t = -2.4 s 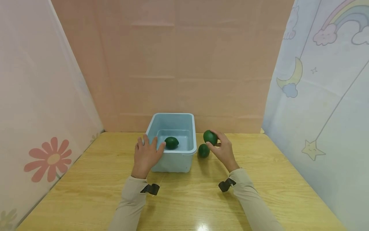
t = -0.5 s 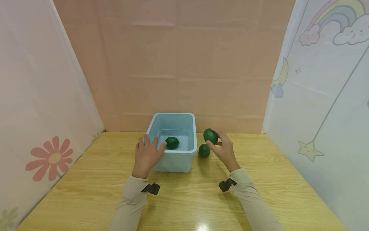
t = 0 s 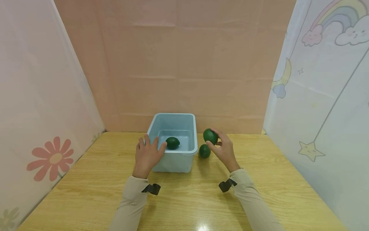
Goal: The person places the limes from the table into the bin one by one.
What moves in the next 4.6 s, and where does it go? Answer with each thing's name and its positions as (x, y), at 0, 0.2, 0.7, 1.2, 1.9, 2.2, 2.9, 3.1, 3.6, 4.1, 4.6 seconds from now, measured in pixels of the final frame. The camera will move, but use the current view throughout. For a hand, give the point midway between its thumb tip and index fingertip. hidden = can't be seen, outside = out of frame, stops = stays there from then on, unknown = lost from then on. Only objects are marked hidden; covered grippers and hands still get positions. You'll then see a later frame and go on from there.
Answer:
green lime: (210, 136) (210, 136) (210, 136) (210, 135) (209, 135) (208, 135) (206, 135) (205, 136) (204, 136) (201, 137) (192, 139)
right hand: (212, 136) (212, 136) (212, 136) (211, 135) (210, 135) (209, 135) (208, 136) (207, 136) (206, 137) (203, 138) (199, 140)

